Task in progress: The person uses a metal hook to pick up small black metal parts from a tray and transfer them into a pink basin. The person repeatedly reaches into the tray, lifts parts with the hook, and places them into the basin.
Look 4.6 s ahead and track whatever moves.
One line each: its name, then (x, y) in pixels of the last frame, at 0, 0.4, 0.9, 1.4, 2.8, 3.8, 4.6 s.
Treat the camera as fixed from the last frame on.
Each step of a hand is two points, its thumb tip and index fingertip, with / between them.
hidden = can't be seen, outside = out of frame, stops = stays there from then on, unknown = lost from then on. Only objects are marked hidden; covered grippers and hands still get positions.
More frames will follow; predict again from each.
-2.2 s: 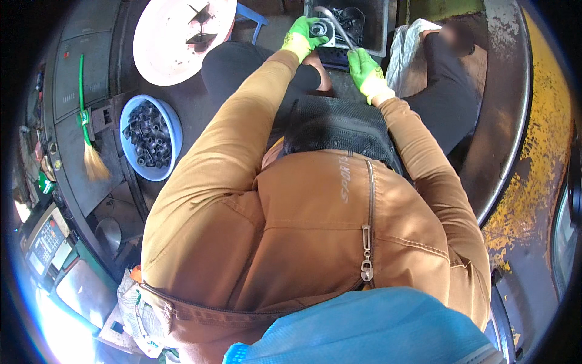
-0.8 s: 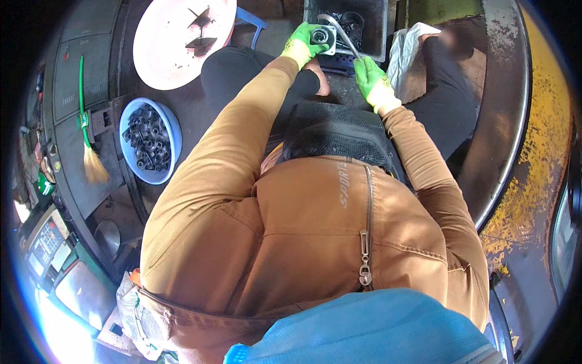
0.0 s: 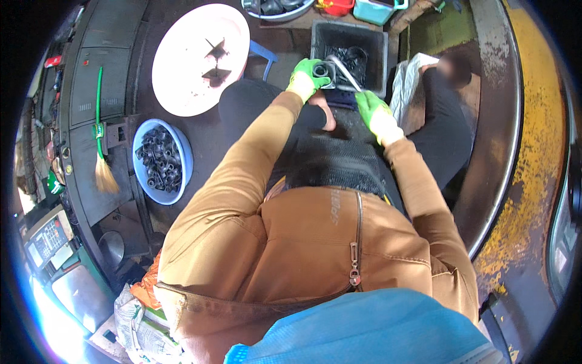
bent metal hook rod: (347, 75) (397, 74) (389, 68) (451, 36) hidden hidden hidden
black plastic horn part: (323, 72) outside hidden hidden hidden hidden hidden
pale blue basin of black horn parts: (277, 6) (277, 6) (277, 6) (277, 6) outside outside (352, 50)
black plastic horn part: hidden outside outside outside outside outside (355, 71)
left hand: (328, 81)/(322, 63) outside outside (289, 18)/(285, 15) (280, 16)/(281, 20) (259, 14)/(260, 14) (326, 83)/(325, 75)
right hand: (361, 97)/(364, 96) (399, 103)/(394, 114) (390, 102)/(388, 109) (430, 67)/(430, 63) (426, 47)/(430, 32) (381, 79)/(380, 72) unknown

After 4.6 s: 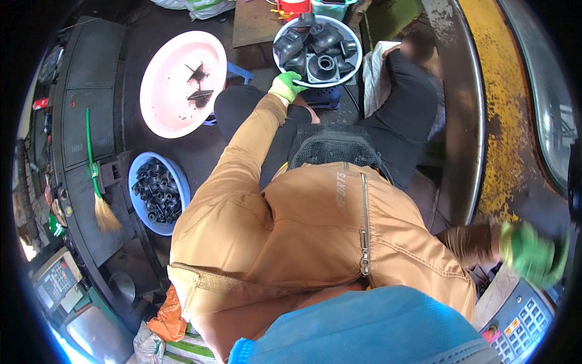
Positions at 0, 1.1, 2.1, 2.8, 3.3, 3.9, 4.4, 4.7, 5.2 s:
black plastic horn part with sprue: hidden hidden hidden hidden (360, 2) (202, 83) (208, 75) stops
left hand: (300, 85)/(298, 78) (272, 64)/(274, 61) (257, 34)/(256, 30) outside/(394, 8) (338, 10)/(345, 5) (209, 95)/(202, 93) (316, 97)/(323, 96) (309, 112)/(307, 111) (308, 111)/(296, 94)

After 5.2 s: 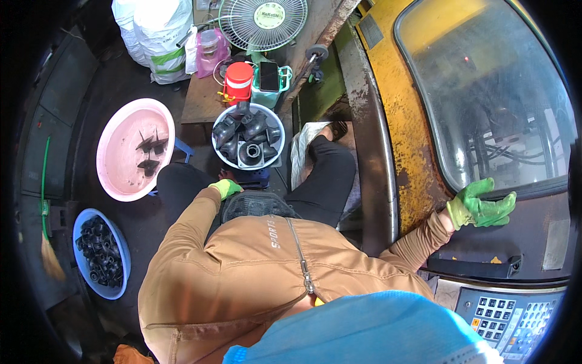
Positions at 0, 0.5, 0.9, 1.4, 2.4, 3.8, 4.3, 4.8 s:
yellow sliding machine door with window: (482, 127) (442, 152) stops
small trimming knife: hidden hidden hidden hidden hidden hidden (318, 64) (294, 113)
left hand: (240, 188)/(230, 172) (232, 185)/(234, 185) (236, 183)/(232, 182) (233, 183)/(233, 182) (233, 182)/(233, 187) (236, 187)/(239, 186) (217, 173)/(219, 168) (230, 131)/(213, 129)
right hand: (492, 180)/(509, 196) (491, 184)/(504, 195) (491, 183)/(503, 194) (490, 184)/(502, 194) (490, 185)/(500, 193) (457, 160)/(464, 156) (308, 69)/(321, 65) (298, 123)/(293, 123)

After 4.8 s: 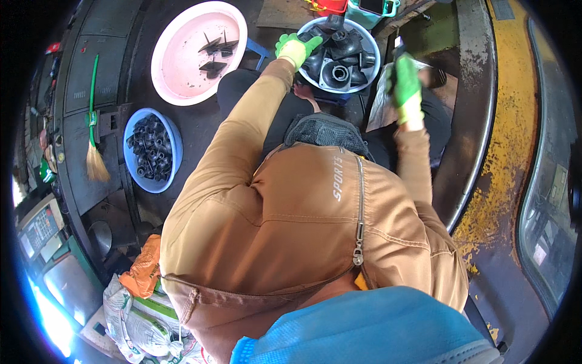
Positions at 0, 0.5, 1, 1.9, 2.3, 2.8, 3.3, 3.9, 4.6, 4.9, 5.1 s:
small trimming knife: (398, 47) (373, 87) hidden hidden hidden hidden hidden hidden hidden hidden hidden
black plastic horn part: (312, 44) (334, 41) (382, 77) (388, 95) (390, 106) (376, 133) (389, 81) (392, 86) (388, 77) (402, 84) (396, 87)
left hand: (315, 44)/(294, 38) (344, 50)/(324, 21) (393, 87)/(378, 49) (394, 114)/(404, 80) (400, 111)/(417, 88) (368, 148)/(399, 132) (403, 103)/(405, 63) (402, 106)/(406, 71) (400, 98)/(407, 69) (413, 106)/(414, 66) (407, 111)/(414, 74)
right hand: (401, 61)/(394, 58) (372, 92)/(372, 83) (362, 76)/(373, 55) (361, 102)/(370, 71) (363, 110)/(368, 81) (381, 124)/(367, 103) (373, 87)/(392, 65) (369, 94)/(378, 68) (389, 89)/(389, 57) (373, 84)/(380, 61) (373, 99)/(377, 69)

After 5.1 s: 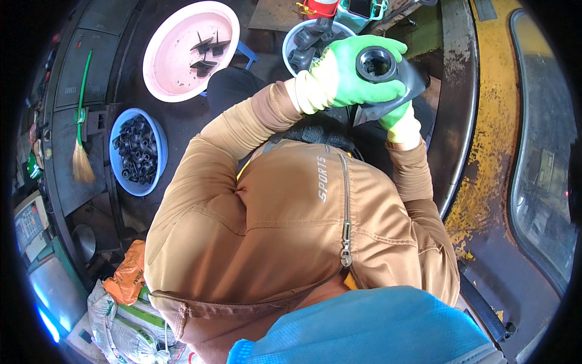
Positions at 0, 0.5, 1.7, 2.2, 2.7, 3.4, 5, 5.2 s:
black plastic horn part: (383, 73) (371, 100) (362, 122) (375, 76) (368, 96) (374, 80) (267, 8) (207, 36)
left hand: (394, 94)/(399, 61) (373, 123)/(394, 101) (350, 149)/(381, 133) (384, 94)/(390, 62) (368, 115)/(390, 90) (364, 97)/(392, 57) (293, 11)/outside (195, 45)/(198, 32)
right hand: (361, 85)/(365, 59) (356, 125)/(353, 89) (358, 117)/(354, 102) (351, 79)/(370, 52) (344, 120)/(347, 77) (355, 91)/(356, 64) (362, 59)/(363, 59) (366, 67)/(364, 66)

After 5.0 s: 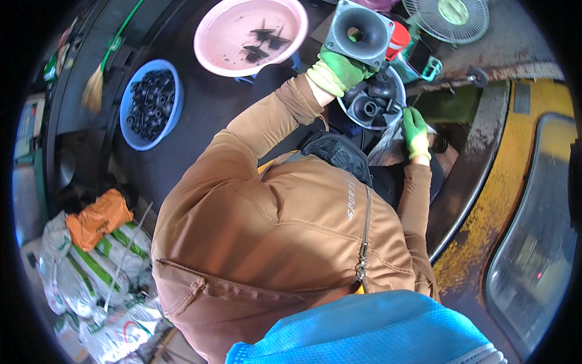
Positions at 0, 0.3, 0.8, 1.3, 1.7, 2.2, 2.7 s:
small trimming knife: (401, 110) (398, 112) (410, 119) (428, 125) (414, 122) hidden hidden
black plastic horn part: (359, 34) (287, 28) (172, 110) hidden hidden hidden hidden
black plastic horn part: (367, 109) (367, 109) (367, 109) (367, 109) (368, 110) (398, 113) (404, 131)
left hand: (380, 48)/(384, 33) (272, 29)/(281, 19) (170, 110)/(173, 105) (296, 55)/(301, 44) (364, 119)/(372, 103) (397, 128)/(408, 102) (405, 145)/(418, 124)
right hand: (403, 110)/(402, 110) (402, 117)/(400, 116) (408, 127)/(406, 123) (427, 126)/(420, 123) (416, 125)/(409, 123) (384, 124)/(393, 113) (383, 134)/(391, 111)

